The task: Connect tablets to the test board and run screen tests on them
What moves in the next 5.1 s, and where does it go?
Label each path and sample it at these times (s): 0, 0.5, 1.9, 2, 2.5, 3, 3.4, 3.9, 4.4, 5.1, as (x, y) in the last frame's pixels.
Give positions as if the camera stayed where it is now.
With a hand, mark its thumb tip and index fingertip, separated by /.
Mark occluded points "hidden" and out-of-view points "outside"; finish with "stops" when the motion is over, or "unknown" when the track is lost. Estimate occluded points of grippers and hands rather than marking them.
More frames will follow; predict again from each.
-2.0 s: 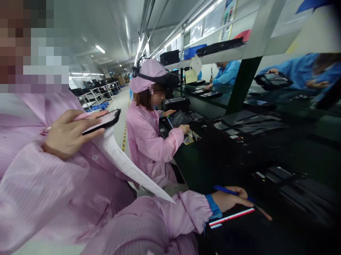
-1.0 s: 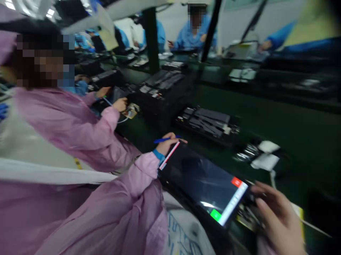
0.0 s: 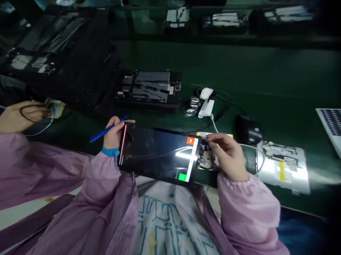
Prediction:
white USB cable: (255, 147) (249, 146) (245, 148) (246, 147) (255, 146) (256, 147) stops
right hand: (211, 142)/(209, 139) (208, 143)/(202, 141) (208, 142)/(209, 141) (208, 143)/(208, 141) (217, 138)/(217, 137) (222, 138)/(223, 137) (222, 139)/(217, 136) (214, 141)/(215, 140) (214, 141)/(216, 135) (189, 170)/(201, 139)

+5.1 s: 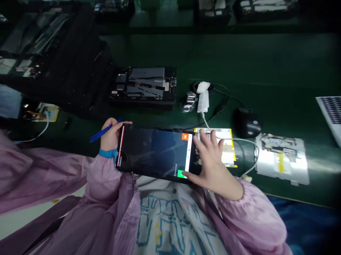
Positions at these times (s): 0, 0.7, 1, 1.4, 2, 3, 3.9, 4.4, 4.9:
black tablet screen assembly: (156, 152) (153, 152) (153, 152) (153, 152) (153, 154) (151, 155) (144, 161) (149, 165) (153, 166)
blue pen: (107, 130) (104, 130) (104, 129) (104, 130) (102, 131) (100, 133) (83, 175) (97, 185) (112, 175)
left hand: (123, 124)/(115, 126) (123, 122)/(114, 126) (122, 123)/(114, 126) (122, 123)/(113, 126) (121, 124)/(112, 127) (116, 126)/(108, 130) (95, 161)/(92, 166) (110, 169)/(105, 175) (125, 166)/(132, 165)
right hand: (187, 168)/(198, 136) (208, 143)/(211, 129) (207, 152)/(201, 151) (201, 146)/(200, 149) (204, 152)/(198, 149) (199, 147)/(191, 146) (202, 173)/(189, 170) (189, 166)/(190, 157) (167, 167)/(163, 150)

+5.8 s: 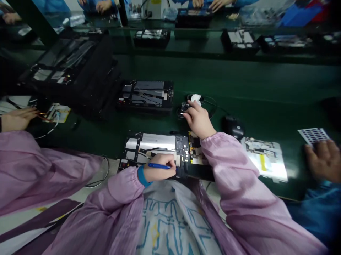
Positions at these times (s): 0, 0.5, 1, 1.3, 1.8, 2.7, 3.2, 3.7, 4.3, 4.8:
black tablet screen assembly: (156, 152) (153, 153) (138, 165) (140, 162) (171, 66) (140, 59) stops
black tablet screen assembly: (146, 94) (146, 94) (146, 94) (146, 94) (146, 94) (143, 100) (147, 139) (149, 156) stops
blue pen: (161, 166) (150, 161) (128, 164) (111, 149) (102, 144) (106, 143) (91, 145) (113, 151) (114, 151) (100, 154)
left hand: (172, 170)/(172, 172) (165, 157)/(159, 160) (146, 160)/(148, 160) (118, 140)/(119, 141) (109, 129)/(111, 131) (114, 131)/(115, 131) (101, 133)/(100, 136) (123, 143)/(118, 142) (120, 145)/(118, 143) (118, 140)/(111, 143)
right hand: (184, 115)/(183, 116) (178, 161)/(177, 160) (179, 163)/(180, 156) (176, 165)/(180, 151) (201, 73)/(215, 61) (154, 89)/(161, 87) (174, 118)/(174, 116) (165, 155)/(172, 139) (161, 157)/(159, 157) (176, 159)/(171, 166)

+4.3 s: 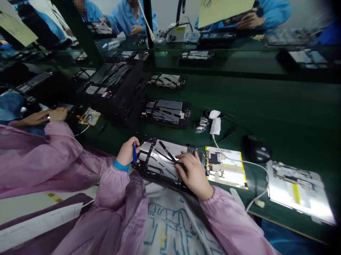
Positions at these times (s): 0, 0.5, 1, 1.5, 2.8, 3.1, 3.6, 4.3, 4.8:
black tablet screen assembly: (166, 161) (165, 160) (170, 160) (173, 159) (182, 165) (180, 166) stops
blue pen: (134, 152) (125, 153) (125, 150) (125, 147) (206, 155) (206, 156) (206, 156) (207, 158) (207, 160)
right hand: (177, 165)/(175, 164) (194, 168)/(188, 175) (229, 145)/(195, 149) unknown

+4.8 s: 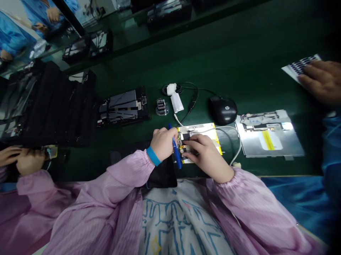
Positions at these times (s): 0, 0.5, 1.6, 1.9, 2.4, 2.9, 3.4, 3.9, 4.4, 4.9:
black tablet screen assembly: (151, 171) (151, 171) (151, 173) (151, 171) (151, 170) (150, 171) (148, 172) (140, 170) (137, 173) (140, 175)
blue pen: (176, 150) (177, 150) (177, 156) (177, 155) (180, 156) (183, 157) (162, 151) (107, 163) (95, 164) (102, 160)
left hand: (174, 140)/(175, 141) (176, 140)/(176, 143) (186, 147)/(183, 147) (179, 147)/(180, 148) (180, 149)/(181, 148) (182, 149)/(182, 148) (172, 143)/(163, 142) (111, 154)/(104, 156) (103, 155)/(99, 159) (108, 149)/(105, 153)
right hand: (182, 152)/(182, 143) (183, 152)/(181, 143) (198, 148)/(195, 147) (192, 154)/(187, 150) (192, 156)/(185, 148) (188, 156)/(183, 147) (189, 155)/(184, 147) (185, 146)/(190, 136) (168, 172)/(167, 154) (145, 193)/(139, 171)

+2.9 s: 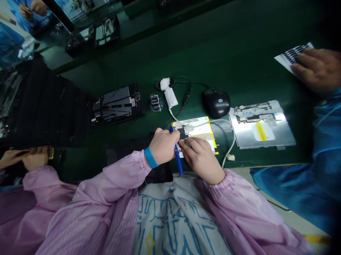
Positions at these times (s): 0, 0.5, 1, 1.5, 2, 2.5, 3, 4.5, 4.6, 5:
black tablet screen assembly: (145, 167) (142, 169) (136, 167) (132, 170) (136, 172) (131, 171) (129, 176) (136, 170) (136, 171) (137, 166)
blue pen: (177, 152) (155, 147) (103, 161) (89, 164) (97, 160) (96, 160) (90, 164) stops
clear protective film: hidden hidden hidden hidden hidden hidden hidden hidden (155, 190) (126, 187)
left hand: (176, 144)/(176, 143) (164, 139)/(156, 138) (106, 152)/(99, 155) (98, 154)/(93, 158) (102, 148)/(99, 152) (103, 149)/(101, 155) (96, 151)/(99, 154) (100, 153)/(96, 156) (102, 154)/(96, 155) (103, 152)/(97, 154)
right hand: (182, 151)/(177, 142) (183, 150)/(178, 143) (179, 142)/(184, 131) (162, 167)/(160, 150) (140, 189)/(133, 168) (133, 201)/(122, 184) (108, 152)/(110, 146) unknown

